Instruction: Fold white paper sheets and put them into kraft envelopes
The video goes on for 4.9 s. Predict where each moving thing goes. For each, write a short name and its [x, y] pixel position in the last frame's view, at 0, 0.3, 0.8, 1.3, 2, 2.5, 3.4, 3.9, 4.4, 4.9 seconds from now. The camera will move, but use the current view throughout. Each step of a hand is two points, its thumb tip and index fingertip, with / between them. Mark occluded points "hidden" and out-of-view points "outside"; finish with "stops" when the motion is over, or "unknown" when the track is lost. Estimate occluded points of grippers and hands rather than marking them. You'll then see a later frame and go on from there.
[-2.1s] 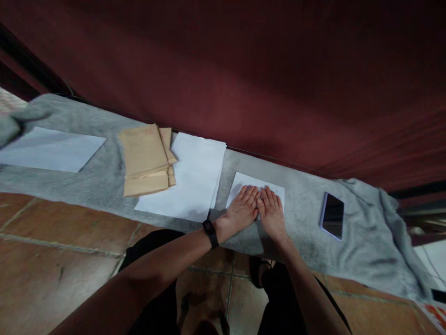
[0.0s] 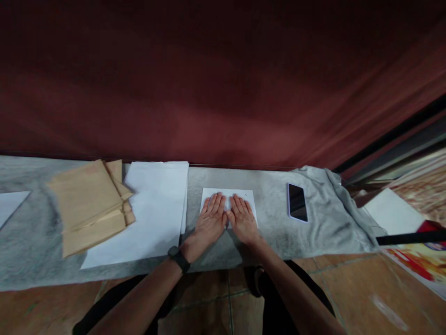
left hand: [224, 215]/[224, 199] [218, 211]/[215, 195] [211, 209]/[206, 195] [225, 217]/[227, 200] [227, 216]/[220, 198] [223, 216]/[216, 199] [223, 212]/[223, 196] [216, 209]/[212, 194] [211, 211]/[209, 194] [224, 225]/[227, 206]
right hand: [229, 213]/[229, 199] [236, 211]/[240, 197] [245, 210]/[252, 197] [229, 213]/[229, 200] [241, 210]/[246, 196] [250, 210]/[254, 197] [230, 211]/[231, 198] [237, 209]/[243, 196] [242, 209]/[250, 196] [231, 219]/[233, 202]

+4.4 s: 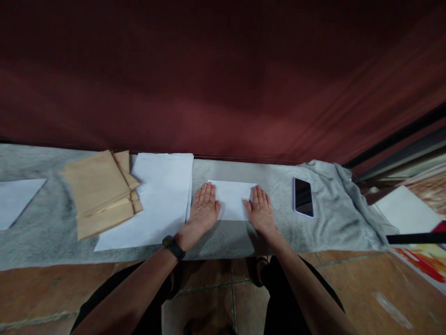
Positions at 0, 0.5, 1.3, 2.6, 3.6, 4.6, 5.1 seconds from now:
folded white paper sheet: [232, 200] [232, 200] [232, 200] [232, 200] [232, 200] [225, 177] [232, 193]
left hand: [215, 203]/[213, 186] [227, 217]/[231, 199] [235, 225]/[233, 206] [223, 199]/[223, 185] [237, 220]/[236, 201] [227, 189]/[224, 188] [213, 199]/[204, 184]
right hand: [245, 202]/[254, 189] [235, 211]/[237, 195] [244, 214]/[250, 197] [236, 201]/[240, 188] [259, 198]/[261, 191] [248, 191]/[242, 190] [250, 201]/[250, 205]

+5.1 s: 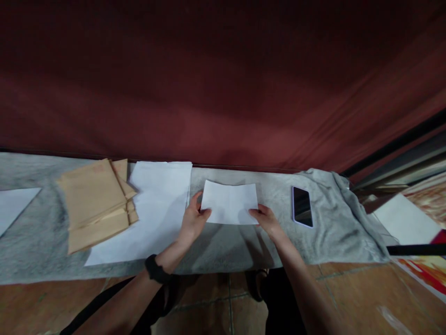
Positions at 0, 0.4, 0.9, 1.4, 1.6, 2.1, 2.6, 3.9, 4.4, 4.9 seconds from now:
left hand: [211, 209]/[203, 193] [208, 214]/[203, 195] [206, 216]/[209, 203] [208, 215]/[208, 204] [221, 219]/[220, 205] [226, 229]/[231, 210] [222, 227]/[225, 210] [214, 221]/[207, 204] [227, 221]/[230, 203] [223, 215]/[225, 199]
right hand: [249, 211]/[249, 215] [252, 214]/[251, 218] [252, 216]/[254, 219] [253, 216]/[256, 218] [253, 211]/[254, 209] [224, 228]/[227, 209] [226, 228]/[231, 210] [240, 225]/[251, 209] [230, 215]/[231, 201] [227, 214]/[230, 200]

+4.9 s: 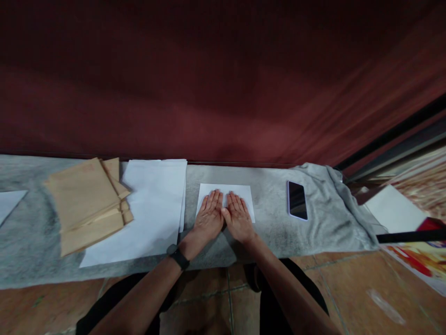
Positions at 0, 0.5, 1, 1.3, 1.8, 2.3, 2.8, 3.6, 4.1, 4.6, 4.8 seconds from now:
left hand: [219, 211]/[221, 196] [215, 208]/[212, 192] [210, 207]/[204, 192] [208, 203]/[201, 189] [223, 202]/[225, 189] [219, 200]/[218, 186] [214, 198]/[210, 185] [209, 197]/[200, 185] [224, 206]/[227, 191] [221, 201]/[224, 188] [219, 200]/[219, 186]
right hand: [224, 210]/[227, 197] [229, 210]/[237, 195] [239, 209]/[248, 196] [244, 203]/[252, 194] [226, 196]/[225, 188] [226, 198]/[231, 187] [234, 198]/[241, 187] [243, 198]/[251, 188] [225, 201]/[226, 189] [224, 198]/[226, 188] [226, 198]/[230, 187]

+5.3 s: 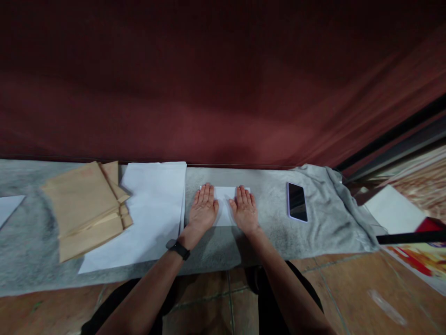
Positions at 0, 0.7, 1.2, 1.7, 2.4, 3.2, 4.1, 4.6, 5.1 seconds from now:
left hand: [214, 202]/[212, 188] [209, 204]/[204, 190] [225, 219]/[227, 201] [225, 221]/[226, 204] [226, 222]/[225, 205] [227, 223]/[225, 206] [224, 221]/[226, 205] [221, 212]/[220, 197] [217, 209]/[212, 194]
right hand: [231, 201]/[238, 189] [240, 203]/[249, 191] [226, 214]/[228, 199] [229, 216]/[230, 202] [236, 217]/[240, 200] [255, 211]/[260, 198] [226, 218]/[227, 203] [229, 215]/[231, 200] [236, 213]/[240, 198]

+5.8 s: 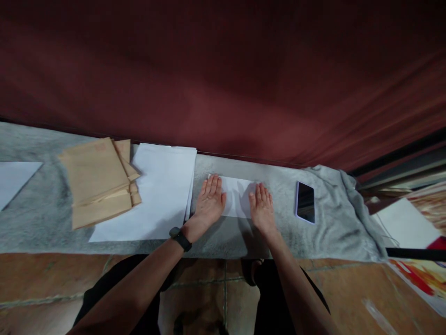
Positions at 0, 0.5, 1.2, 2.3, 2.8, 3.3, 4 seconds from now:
left hand: [223, 194]/[219, 179] [233, 196]/[235, 183] [229, 192]/[230, 180] [221, 192]/[214, 177] [220, 193]/[213, 178] [234, 212]/[238, 196] [236, 216]/[238, 199]
right hand: [251, 196]/[256, 187] [234, 191]/[235, 183] [235, 191]/[239, 181] [250, 196]/[257, 185] [254, 197]/[261, 186] [234, 207]/[235, 193] [241, 208]/[245, 193]

